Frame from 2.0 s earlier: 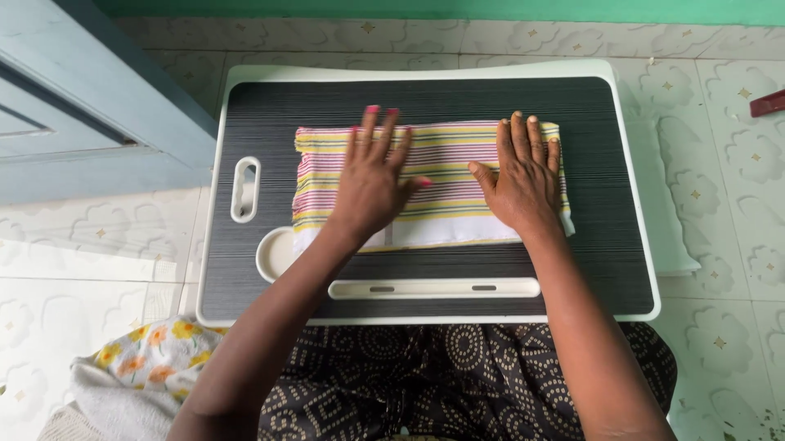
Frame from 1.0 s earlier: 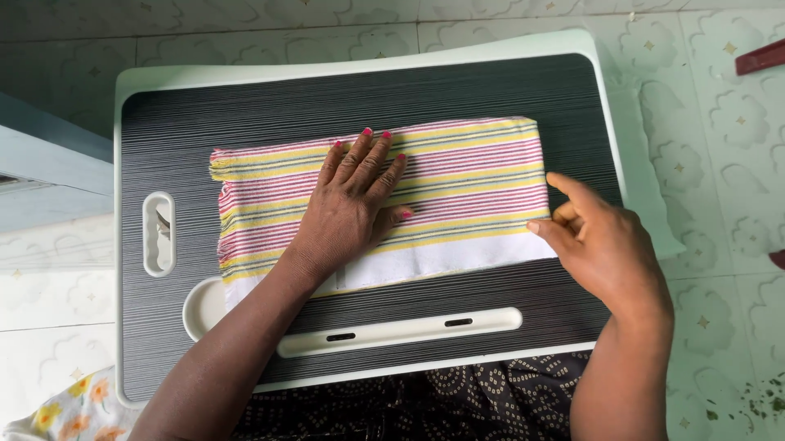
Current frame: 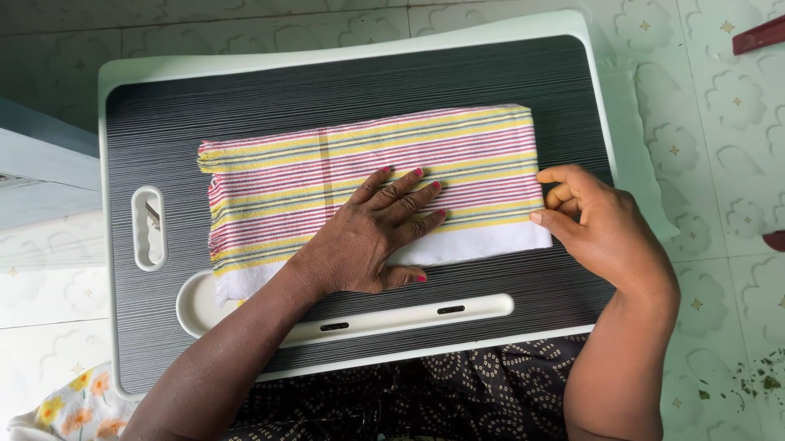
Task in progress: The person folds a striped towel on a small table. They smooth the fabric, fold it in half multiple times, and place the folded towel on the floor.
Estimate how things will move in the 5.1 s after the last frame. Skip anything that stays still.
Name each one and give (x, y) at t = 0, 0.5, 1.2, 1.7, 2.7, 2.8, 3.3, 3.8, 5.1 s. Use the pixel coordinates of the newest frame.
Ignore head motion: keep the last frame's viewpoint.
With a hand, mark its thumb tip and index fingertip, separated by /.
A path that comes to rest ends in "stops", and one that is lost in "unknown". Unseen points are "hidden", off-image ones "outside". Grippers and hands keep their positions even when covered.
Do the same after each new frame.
left hand: (425, 286)/(444, 211) (423, 283)/(444, 214) (427, 300)/(451, 209) (422, 245)/(420, 170) (412, 235)/(385, 155) (412, 234)/(385, 155) (415, 231)/(391, 152) (414, 229)/(388, 150) (436, 277)/(456, 216)
right hand: (535, 215)/(540, 182) (526, 211)/(535, 160) (540, 224)/(533, 191) (502, 204)/(523, 160) (543, 163)/(536, 151) (540, 158)/(532, 147) (531, 128)/(524, 110) (533, 93)/(531, 91) (503, 138)/(508, 98)

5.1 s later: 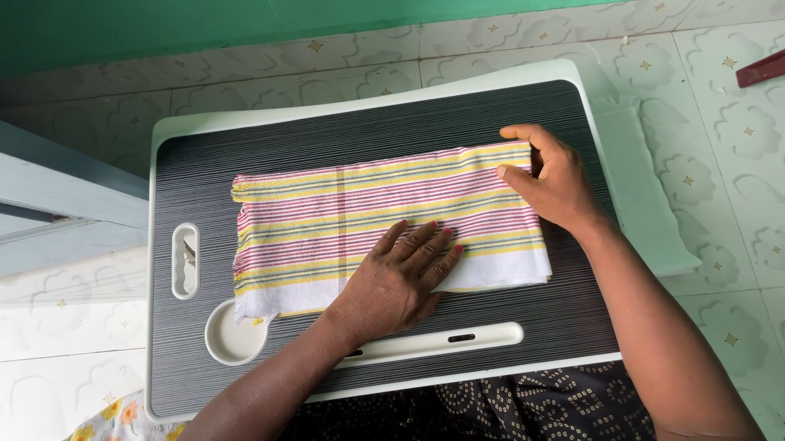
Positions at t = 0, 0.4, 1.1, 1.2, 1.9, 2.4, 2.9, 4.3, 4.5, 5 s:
striped towel: (390, 230) (386, 239) (463, 370) outside outside (747, 191) (625, 210) (668, 206) stops
small black cloth item with strings: hidden hidden hidden hidden hidden (561, 223) (561, 223) (543, 209) (546, 208) (572, 247)
left hand: (442, 303)/(459, 245) (443, 283)/(448, 254) (343, 333)/(349, 315) (354, 366)/(360, 341) (675, 362)/(682, 358) (633, 263)/(608, 250) (601, 281)/(587, 278) (576, 293)/(589, 299) stops
right hand: (503, 171)/(506, 134) (470, 243)/(485, 187) (607, 346)/(591, 328) (671, 402)/(665, 375) outside (769, 220)/(759, 218) (636, 251)/(631, 244) (526, 237)/(520, 216) (518, 231)/(517, 226) (558, 234)/(565, 219)

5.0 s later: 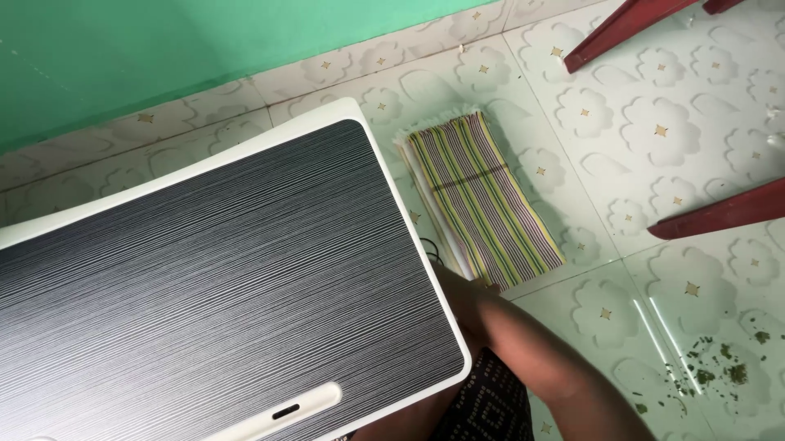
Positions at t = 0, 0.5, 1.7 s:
left hand: (484, 287)/(497, 289) (488, 289)/(500, 290) (530, 388)/(533, 374)
right hand: (414, 244)/(420, 227) (443, 207)/(445, 206) (501, 232)/(496, 216)

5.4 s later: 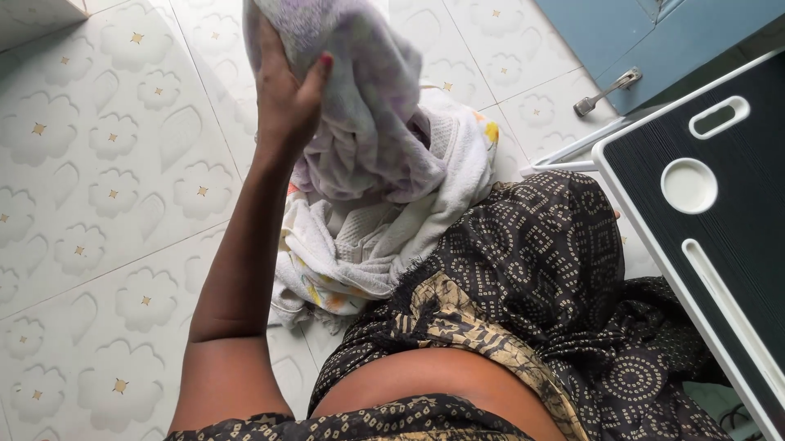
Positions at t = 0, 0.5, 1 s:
purple patterned towel: (356, 104) (318, 149) (318, 149)
white floral towel: (423, 202) (413, 197) (416, 179)
left hand: (332, 65)/(287, 10) (426, 241)/(405, 239) (436, 179)/(418, 170)

